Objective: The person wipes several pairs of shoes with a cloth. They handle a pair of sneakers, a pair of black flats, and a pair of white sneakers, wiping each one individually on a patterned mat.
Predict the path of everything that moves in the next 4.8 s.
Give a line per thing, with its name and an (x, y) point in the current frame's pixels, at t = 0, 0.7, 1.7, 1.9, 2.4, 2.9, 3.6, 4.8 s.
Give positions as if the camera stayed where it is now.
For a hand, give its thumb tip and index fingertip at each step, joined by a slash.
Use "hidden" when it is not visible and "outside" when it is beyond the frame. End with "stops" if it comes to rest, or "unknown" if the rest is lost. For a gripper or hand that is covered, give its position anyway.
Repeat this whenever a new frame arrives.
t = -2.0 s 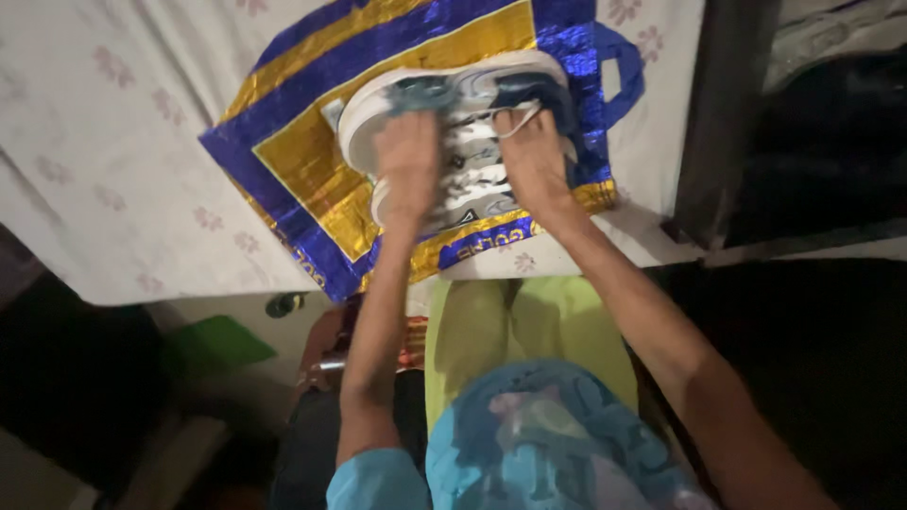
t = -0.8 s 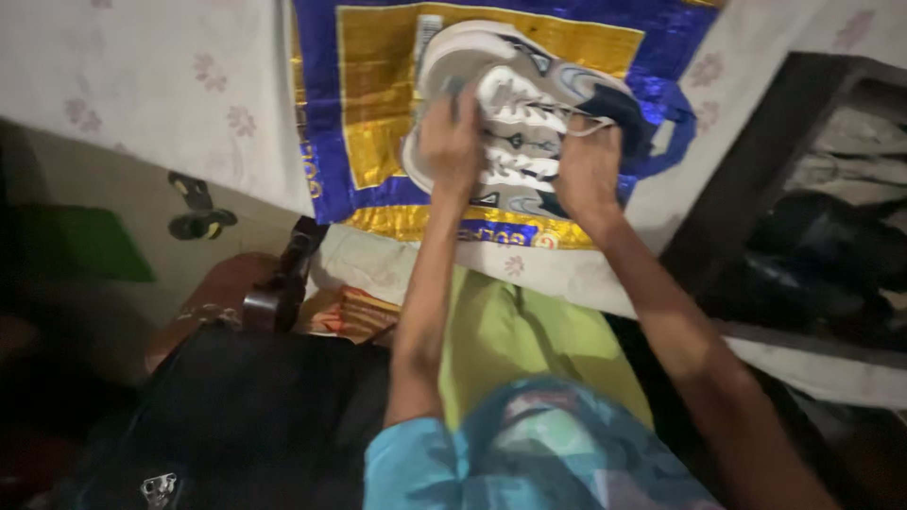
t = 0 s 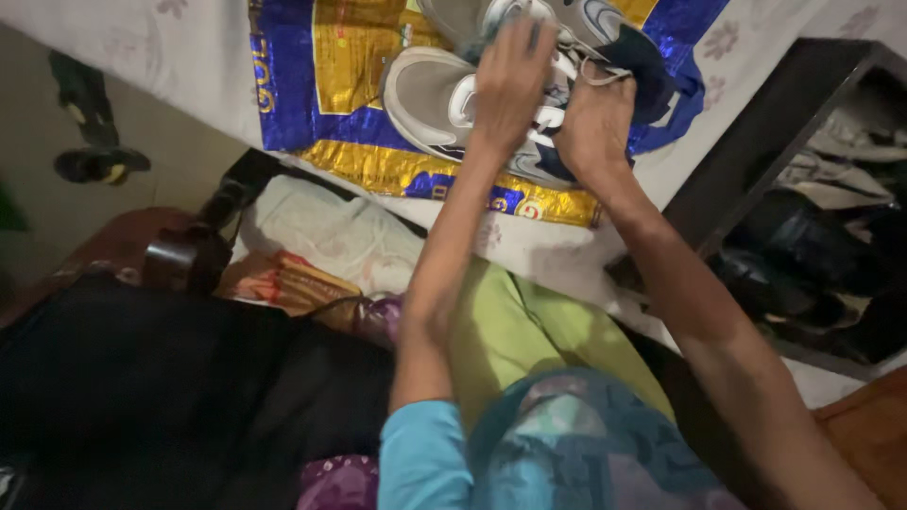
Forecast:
blue cloth: (507, 20) (504, 130) (494, 92) (435, 43) (469, 75) (549, 129) (543, 84) hidden
pair of grey and navy sneakers: (527, 78) (534, 83) (542, 78) (548, 67) (540, 68) (533, 67) (527, 49) (545, 68)
left hand: (538, 68)/(547, 33) (540, 147)/(540, 119) (511, 122)/(505, 108) (449, 80)/(445, 65) (485, 107)/(473, 90) (551, 131)/(551, 112) (533, 109)/(533, 87) (534, 19)/outside
right hand: (565, 115)/(585, 67) (564, 111)/(589, 69) (563, 111)/(590, 62) (572, 104)/(594, 63) (578, 101)/(594, 57) (572, 88)/(591, 42) (555, 90)/(586, 40) (565, 114)/(581, 70)

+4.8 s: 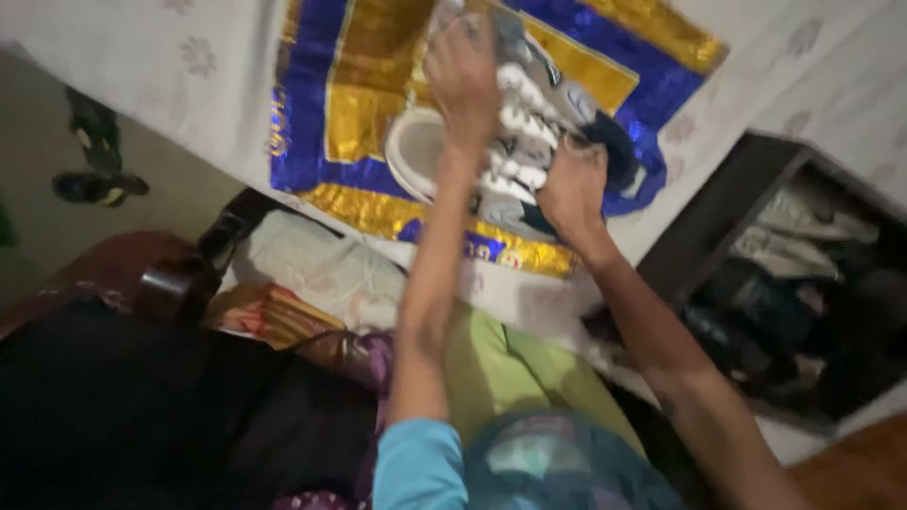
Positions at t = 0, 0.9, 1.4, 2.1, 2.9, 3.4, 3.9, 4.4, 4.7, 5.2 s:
blue cloth: hidden hidden hidden (512, 166) (509, 205) (641, 222) (677, 263) (709, 300) (683, 285) (703, 252)
pair of grey and navy sneakers: (522, 135) (502, 135) (503, 136) (514, 128) (519, 130) (567, 139) stops
pair of tan sandals: hidden hidden hidden hidden hidden outside (880, 317) (791, 321) (818, 368) (788, 358)
left hand: (514, 92)/(503, 56) (520, 48)/(531, 23) (588, 103)/(596, 82) (504, 166)/(500, 164) (524, 229)/(516, 231) (640, 221)/(626, 217) (765, 282)/(778, 267) (732, 312)/(739, 304) (711, 305)/(709, 303) (735, 274)/(729, 268)
right hand: (541, 173)/(554, 136) (536, 174)/(548, 144) (535, 174)/(538, 146) (523, 160)/(559, 126) (539, 169)/(554, 144) (724, 294)/(743, 268) (819, 335)/(839, 316) (774, 330)/(777, 310) (819, 391)/(816, 362) (798, 372)/(790, 357)

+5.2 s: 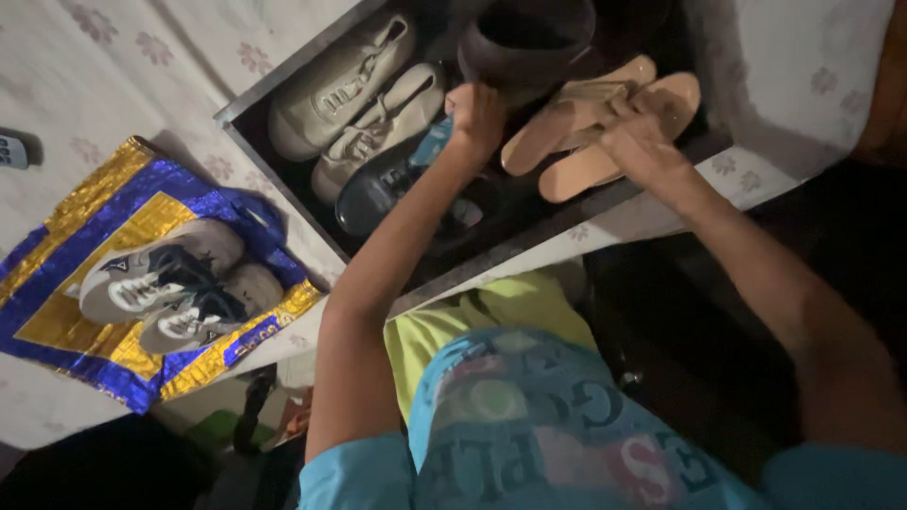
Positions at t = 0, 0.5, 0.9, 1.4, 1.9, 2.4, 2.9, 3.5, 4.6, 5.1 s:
blue cloth: (432, 143) (421, 110) (328, 214) (215, 445) (190, 390) (176, 356) (180, 347) (230, 329) (176, 230) (246, 247)
pair of grey and navy sneakers: (179, 288) (179, 288) (179, 288) (179, 288) (179, 288) (179, 288) (164, 264) (146, 175) (127, 205) (127, 205)
black flat with gold buckle: hidden (527, 97) (469, 173) (109, 401) (62, 357) (51, 353) (56, 346) stops
black flat with gold buckle: hidden hidden (509, 177) (576, 165) (245, 336) (88, 306) (111, 299) (163, 281) (240, 241) (223, 253)
pair of tan sandals: (601, 130) (578, 74) stops
left hand: (484, 118)/(478, 118) (497, 82)/(498, 86) (431, 161)/(430, 164) (182, 421)/(155, 417) (148, 363)/(134, 369) (133, 338)/(141, 339) (137, 330)/(145, 330) (190, 311)/(198, 302) (196, 250)/(186, 239) (261, 255)/(256, 246)
right hand: (612, 139)/(593, 133) (556, 193)/(543, 182) (509, 210)/(517, 188) (582, 137)/(590, 152) (252, 356)/(253, 323) (167, 335)/(157, 333) (228, 271)/(168, 256) (213, 177)/(166, 143) (286, 288)/(266, 267) (280, 299)/(258, 278)

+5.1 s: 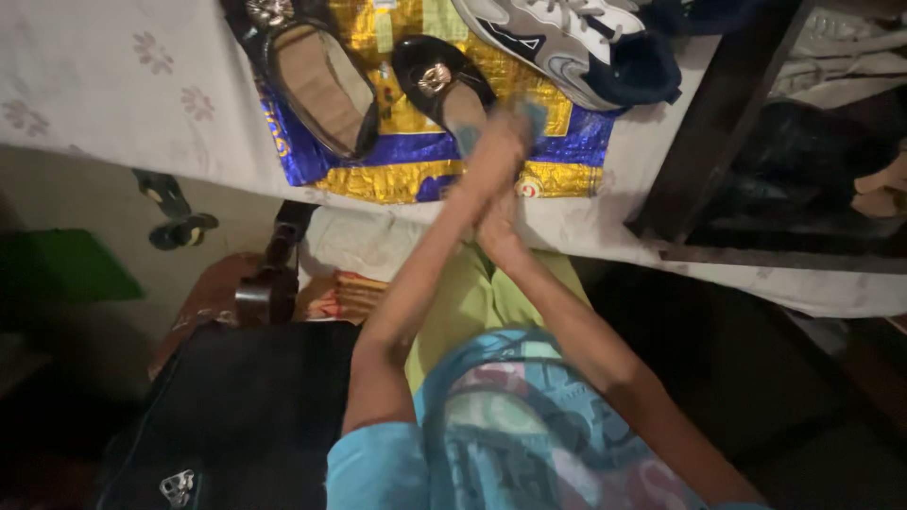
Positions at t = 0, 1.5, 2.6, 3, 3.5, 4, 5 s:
blue cloth: (513, 125) (431, 116) (314, 125) (343, 38) (356, 127) (354, 51) (356, 99)
black flat with gold buckle: (456, 102) (460, 107) (430, 64) (448, 67) (441, 73) (455, 67) (451, 71)
left hand: (519, 145)/(529, 134) (443, 123)/(434, 104) (352, 168)/(325, 138) (355, 81)/(350, 49) (361, 164)/(365, 145) (370, 84)/(366, 58) (364, 128)/(354, 92)
right hand: (473, 193)/(468, 156) (483, 186)/(472, 150) (425, 112)/(433, 92) (448, 113)/(442, 92) (434, 112)/(438, 95) (445, 107)/(450, 98) (443, 106)/(440, 81)

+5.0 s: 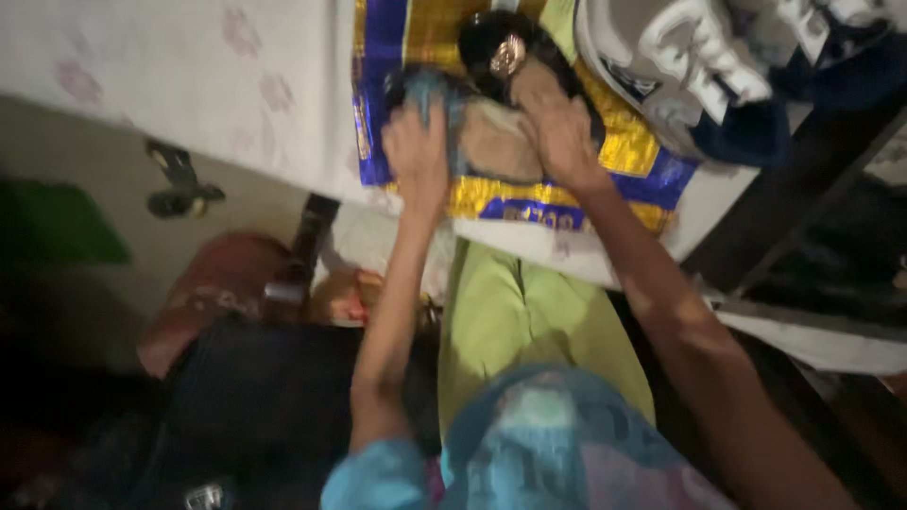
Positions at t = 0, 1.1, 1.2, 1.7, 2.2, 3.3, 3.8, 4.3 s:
blue cloth: (432, 99) (554, 101) (551, 104) (521, 53) (551, 110) (512, 77) (407, 119) (407, 100)
black flat with gold buckle: (534, 82) (498, 80) (497, 84) (526, 93) (500, 81) (499, 65) (504, 68) (516, 68)
left hand: (435, 130)/(433, 92) (562, 106)/(577, 82) (544, 107)/(553, 89) (528, 75)/(533, 58) (584, 120)/(591, 103) (527, 56)/(533, 26) (422, 146)/(407, 109) (449, 135)/(416, 120)
right hand: (520, 117)/(519, 91) (506, 157)/(500, 118) (506, 152)/(502, 112) (518, 156)/(505, 113) (514, 155)/(499, 111) (506, 142)/(500, 106) (518, 118)/(488, 82) (523, 112)/(499, 83)

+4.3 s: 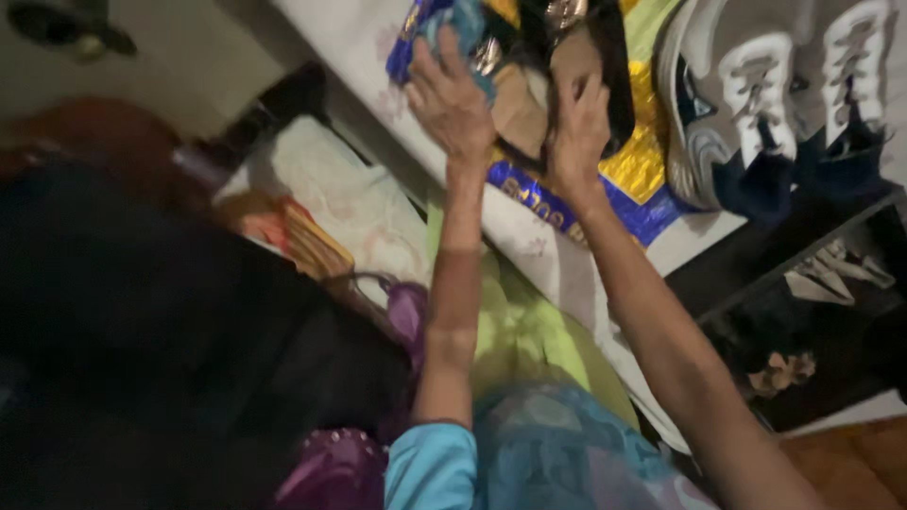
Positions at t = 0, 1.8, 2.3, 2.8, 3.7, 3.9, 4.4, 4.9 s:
blue cloth: (456, 31) hidden (498, 78) (511, 106) (688, 272) (711, 358) (690, 143) (713, 405)
black flat with gold buckle: (581, 60) (597, 50) (583, 65) (605, 78) (676, 338) (717, 325) (722, 384) (813, 354)
right hand: (562, 106)/(559, 66) (571, 96)/(567, 54) (571, 119)/(567, 80) (609, 179)/(618, 139) (667, 409)/(657, 385) (671, 455)/(660, 413) outside/(692, 475) outside/(710, 451)

